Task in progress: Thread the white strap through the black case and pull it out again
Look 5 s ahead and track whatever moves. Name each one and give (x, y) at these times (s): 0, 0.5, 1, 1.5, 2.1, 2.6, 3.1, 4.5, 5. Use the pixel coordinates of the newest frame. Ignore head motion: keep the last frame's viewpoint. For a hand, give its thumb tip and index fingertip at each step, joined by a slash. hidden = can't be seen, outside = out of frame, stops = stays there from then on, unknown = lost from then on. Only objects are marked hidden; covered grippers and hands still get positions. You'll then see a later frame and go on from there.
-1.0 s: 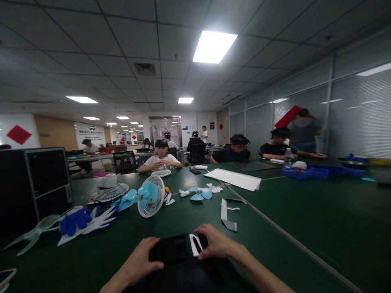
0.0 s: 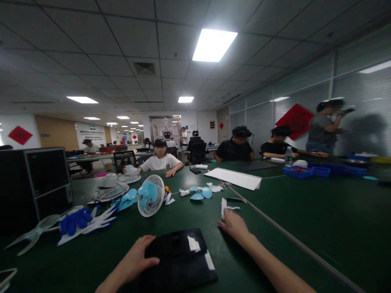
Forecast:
white flat strap: (224, 209) (226, 206) (205, 197) (174, 236) (175, 248) (176, 268) stops
left hand: (158, 258)/(155, 237) (157, 260)/(156, 237) (151, 233)/(150, 224) (150, 227)/(157, 232) (158, 251)/(152, 258) (159, 275)/(151, 277) (158, 274)/(152, 276) (159, 273)/(173, 272) (160, 273)/(176, 276)
right hand: (221, 222)/(223, 216) (231, 213)/(229, 215) (217, 207)/(215, 209) (200, 235)/(200, 240) (202, 243)/(202, 244) (207, 258)/(205, 260) (205, 258)/(203, 258) (207, 260)/(203, 257) (191, 271)/(183, 274)

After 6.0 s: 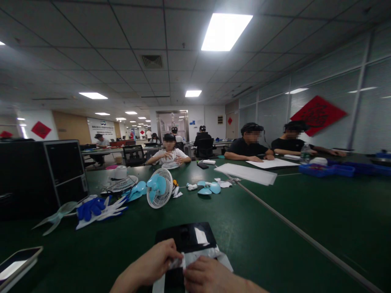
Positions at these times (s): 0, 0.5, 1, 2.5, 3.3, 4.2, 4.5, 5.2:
black glossy case: (187, 251) (187, 251) (187, 251) (188, 254) (245, 244) (296, 255) stops
white flat strap: (186, 258) (186, 257) (187, 258) (187, 259) (234, 237) (279, 246) (280, 246) (278, 240)
left hand: (169, 262)/(182, 268) (171, 264)/(183, 269) (160, 266)/(175, 264) (140, 235)/(134, 228) stops
right hand: outside/(186, 287) outside/(181, 278) (209, 255)/(203, 259) (190, 240)/(181, 231) (246, 222)/(245, 220) (306, 250)/(308, 257) (317, 276)/(313, 274) (303, 263)/(299, 268)

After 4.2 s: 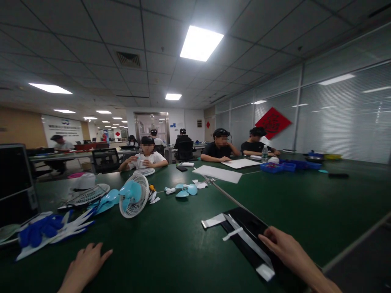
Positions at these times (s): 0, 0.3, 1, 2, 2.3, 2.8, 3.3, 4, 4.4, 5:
black glossy case: (252, 240) (252, 238) (252, 238) (252, 238) (249, 237) (258, 238) (220, 240) (156, 262) (158, 261) (161, 258)
white flat strap: (243, 234) (243, 235) (240, 230) (208, 203) stops
left hand: (109, 252)/(101, 246) (110, 251)/(101, 245) (109, 250)/(102, 245) (110, 251)/(104, 245) (110, 251)/(104, 245) (110, 250)/(103, 244) (110, 250)/(104, 244) (142, 253)/(140, 235) (144, 264)/(143, 239) (140, 262)/(140, 238)
right hand: (260, 234)/(262, 240) (267, 254)/(266, 253) (257, 245)/(255, 251) (214, 212)/(214, 211) (246, 214)/(245, 213) (261, 216)/(262, 220) (221, 221)/(219, 223) (170, 253)/(165, 232) (179, 253)/(175, 231) (202, 212)/(203, 206)

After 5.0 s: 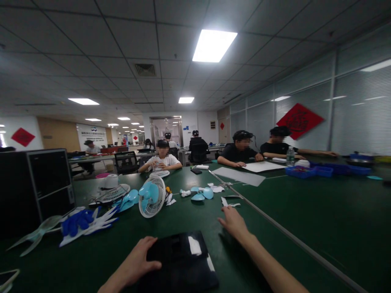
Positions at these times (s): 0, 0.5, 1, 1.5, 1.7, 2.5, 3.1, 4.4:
white flat strap: (225, 205) (228, 208) (229, 192) (193, 197) (182, 213) (178, 260) (177, 269) (178, 269)
left hand: (159, 263)/(158, 238) (160, 263)/(157, 238) (160, 263)/(157, 238) (155, 241)/(153, 229) (141, 221)/(147, 217) (155, 269)/(154, 268) (151, 282)/(149, 280) (162, 274)/(177, 277)
right hand: (220, 218)/(220, 212) (233, 218)/(231, 218) (236, 203)/(232, 204) (213, 209)/(211, 213) (206, 221)/(208, 228) (206, 253)/(206, 253) (204, 259)/(201, 260) (205, 263)/(201, 258)

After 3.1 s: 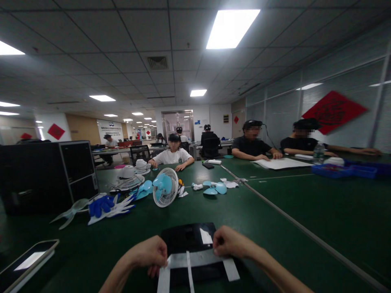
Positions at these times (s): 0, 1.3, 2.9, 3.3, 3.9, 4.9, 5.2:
left hand: (167, 267)/(164, 264) (177, 261)/(191, 266) (181, 263)/(188, 271) (180, 263)/(186, 272) (173, 264)/(184, 263) (167, 259)/(167, 260) (151, 227)/(150, 228)
right hand: (218, 253)/(215, 253) (219, 257)/(214, 251) (194, 290)/(195, 289) outside/(198, 292) unknown

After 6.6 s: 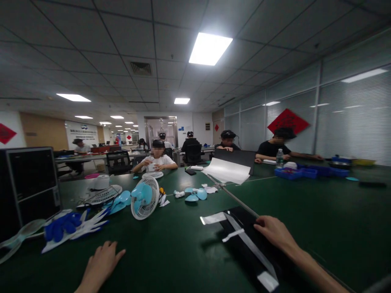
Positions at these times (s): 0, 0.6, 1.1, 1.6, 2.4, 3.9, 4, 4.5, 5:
black glossy case: (247, 243) (265, 248) (268, 246) (268, 246) (268, 246) (214, 250) (198, 256) (168, 262) (172, 259)
white flat strap: (244, 236) (258, 242) (258, 242) (253, 235) (217, 212) stops
left hand: (122, 250)/(117, 245) (121, 250)/(116, 246) (121, 250)/(117, 246) (121, 250)/(116, 246) (122, 251)/(118, 246) (123, 250)/(118, 245) (123, 249)/(118, 244) (151, 251)/(148, 235) (155, 258)/(151, 238)
right hand: (255, 223)/(255, 226) (274, 235)/(276, 240) (283, 268)/(279, 258) (268, 247)/(265, 251) (222, 222)/(220, 220) (218, 229)/(216, 230) (202, 236)/(200, 236) (177, 244)/(173, 237) (192, 255)/(188, 231)

